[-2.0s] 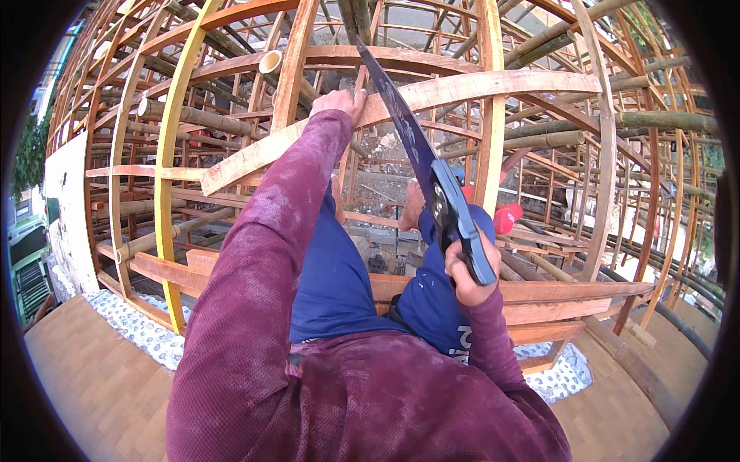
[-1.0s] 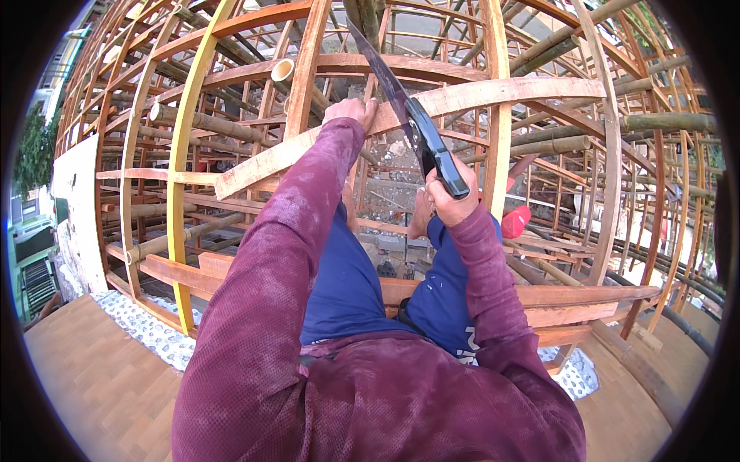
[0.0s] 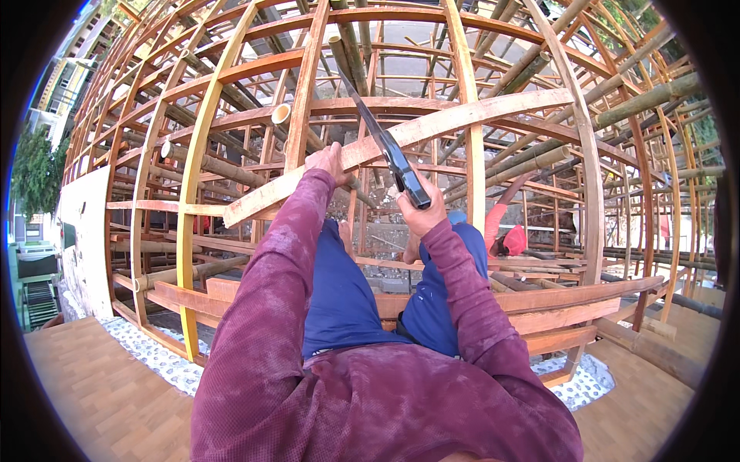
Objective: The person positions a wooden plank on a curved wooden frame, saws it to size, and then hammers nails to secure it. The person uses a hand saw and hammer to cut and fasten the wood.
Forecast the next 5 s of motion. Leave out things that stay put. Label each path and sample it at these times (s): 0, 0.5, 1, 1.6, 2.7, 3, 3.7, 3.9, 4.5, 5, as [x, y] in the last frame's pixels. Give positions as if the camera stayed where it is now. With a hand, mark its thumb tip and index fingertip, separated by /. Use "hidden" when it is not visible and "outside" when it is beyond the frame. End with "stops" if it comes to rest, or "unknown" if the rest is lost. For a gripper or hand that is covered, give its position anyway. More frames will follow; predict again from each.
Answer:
hand saw with blue-black handle: [380, 139] [400, 170] [420, 216] [405, 187] [416, 207] [398, 173] [417, 229] [392, 163] [390, 146] [412, 209]
right hand: [402, 197]/[405, 164] [430, 238]/[431, 203] [447, 290]/[450, 263] [434, 256]/[434, 230] [444, 275]/[445, 271] [425, 246]/[430, 211] [451, 316]/[456, 269] [423, 232]/[428, 216] [420, 216]/[422, 176] [445, 283]/[449, 242]

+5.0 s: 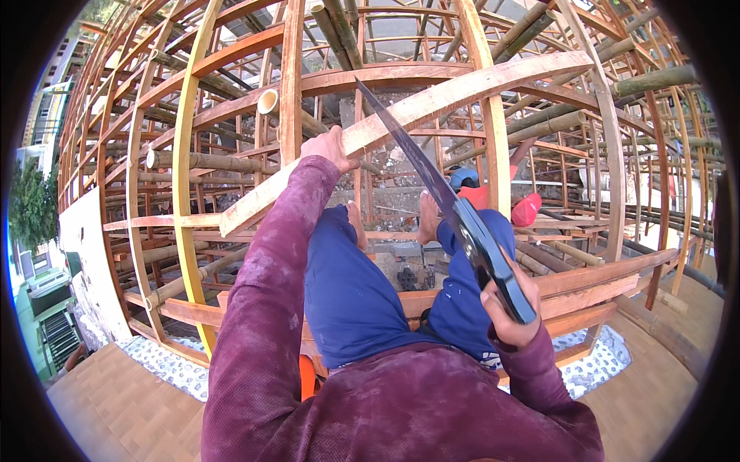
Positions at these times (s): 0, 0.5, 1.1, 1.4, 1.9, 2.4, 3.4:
hand saw with blue-black handle: [443, 199] [457, 223] [462, 228] [404, 109] [395, 102] [410, 130] [457, 215]
pale wooden plank: [399, 115] [403, 113] [401, 112] [412, 103] [413, 109] [410, 112] [405, 114]
right hand: [481, 283]/[485, 237] [493, 323]/[501, 274] [493, 317]/[501, 269] [440, 192]/[439, 150] [422, 168]/[424, 128] [452, 210]/[452, 166] [488, 311]/[494, 274]

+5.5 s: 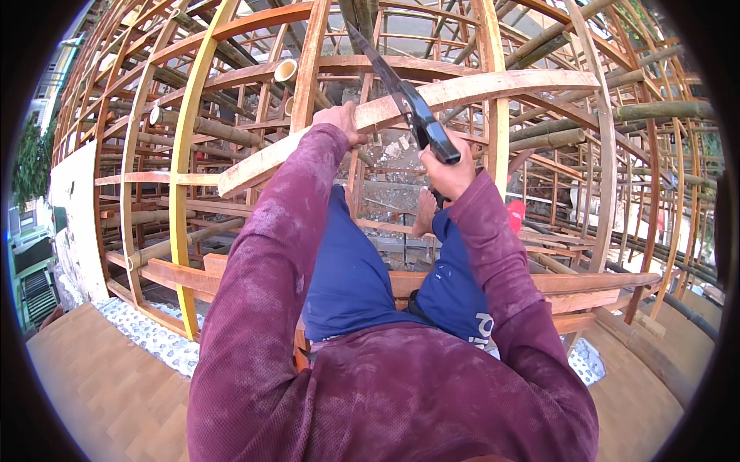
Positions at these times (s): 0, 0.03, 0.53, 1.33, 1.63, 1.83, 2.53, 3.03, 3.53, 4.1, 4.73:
hand saw with blue-black handle: [401, 96] [404, 102] [401, 78] [449, 163] [397, 77] [415, 109] [449, 186] [431, 152] [408, 113] [406, 107] [413, 116]
right hand: [432, 152]/[435, 142] [436, 173]/[438, 150] [429, 137]/[433, 137] [473, 235]/[472, 229] [427, 138]/[429, 134] [435, 178]/[438, 167] [474, 275]/[480, 247] [457, 233]/[459, 208] [439, 188]/[443, 184] [439, 176]/[443, 174] [444, 194]/[446, 177]

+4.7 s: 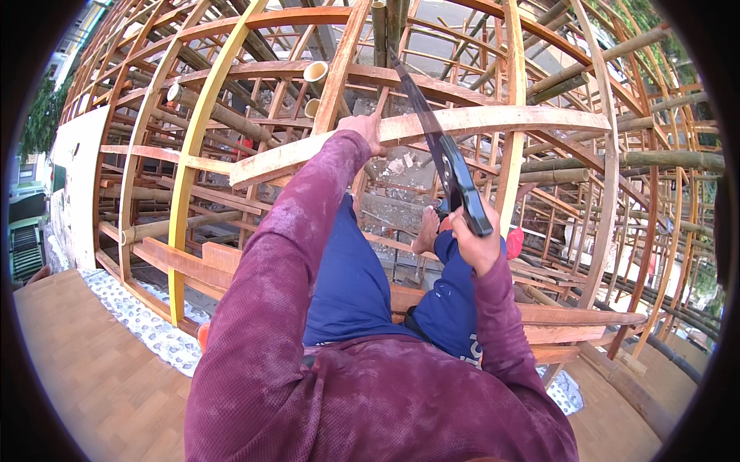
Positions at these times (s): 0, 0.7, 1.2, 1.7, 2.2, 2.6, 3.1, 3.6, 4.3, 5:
hand saw with blue-black handle: [438, 142] [467, 220] [453, 175] [431, 117] [444, 119] [472, 220] [471, 234] [463, 208] [469, 240] [455, 188]
right hand: [456, 222]/[461, 205] [479, 308]/[483, 292] [467, 255]/[471, 242] [451, 186]/[455, 183] [459, 181]/[461, 181] [486, 302]/[488, 281] [481, 325]/[485, 309] [474, 295]/[482, 264] [480, 327]/[482, 318] [470, 262]/[472, 251]

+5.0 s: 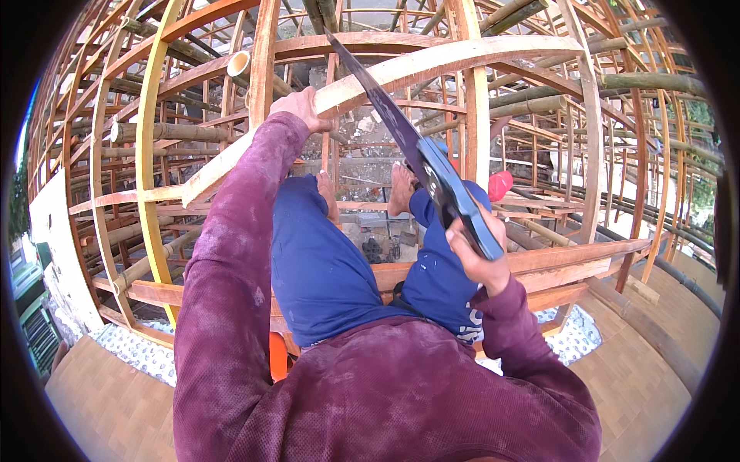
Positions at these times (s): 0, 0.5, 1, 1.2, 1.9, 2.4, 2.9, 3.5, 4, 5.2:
hand saw with blue-black handle: [415, 147] [447, 197] [447, 194] [406, 119] [392, 92] [387, 89] [391, 105] [243, 114] [200, 137] [200, 127]
pale wooden plank: [375, 77] [369, 81] [369, 81] [375, 82] [370, 87] [366, 82] [374, 87] [257, 92] [234, 113] [225, 114]
left hand: [331, 127]/[313, 101] [333, 127]/[314, 101] [337, 126]/[317, 100] [343, 124]/[324, 99] [341, 123]/[324, 96] [341, 121]/[325, 97] [348, 122]/[330, 96] [246, 145]/[223, 121] [228, 161]/[206, 144] [226, 152]/[206, 135]
right hand: [449, 225]/[449, 212] [478, 295]/[487, 253] [476, 291]/[483, 249] [444, 201]/[446, 180] [431, 163]/[435, 162] [429, 166]/[439, 121] [420, 180]/[431, 139] [314, 168]/[293, 117] [254, 165]/[234, 128] [247, 151]/[237, 129]

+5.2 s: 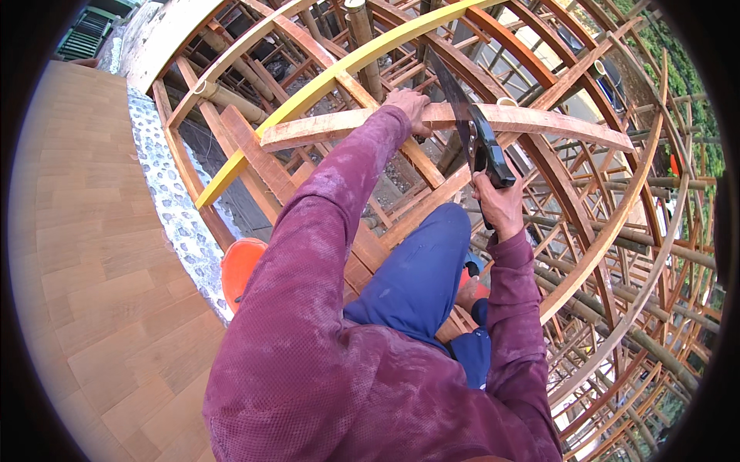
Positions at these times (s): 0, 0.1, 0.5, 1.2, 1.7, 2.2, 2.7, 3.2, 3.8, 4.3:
hand saw with blue-black handle: [468, 118] [471, 121] [465, 118] [468, 110] [473, 120] [476, 163] [482, 217] [486, 227] [456, 114] [436, 84]
pale wooden plank: [456, 115] [455, 118] [457, 115] [462, 120] [460, 119] [464, 115] [457, 115] [454, 114] [458, 111] [434, 85]
left hand: [427, 136]/[423, 106] [427, 137]/[424, 105] [422, 136]/[420, 104] [420, 135]/[421, 108] [422, 134]/[423, 107] [417, 135]/[418, 108] [417, 135]/[414, 109] [418, 136]/[415, 109] [418, 130]/[411, 100] [402, 107]/[393, 78]
right hand: [480, 176]/[484, 153] [479, 176]/[485, 150] [470, 179]/[484, 148] [474, 173]/[482, 149] [479, 193]/[482, 186] [484, 236]/[488, 229] [482, 289]/[485, 274] [484, 312]/[489, 296] [462, 179]/[475, 149] [453, 140]/[460, 114]

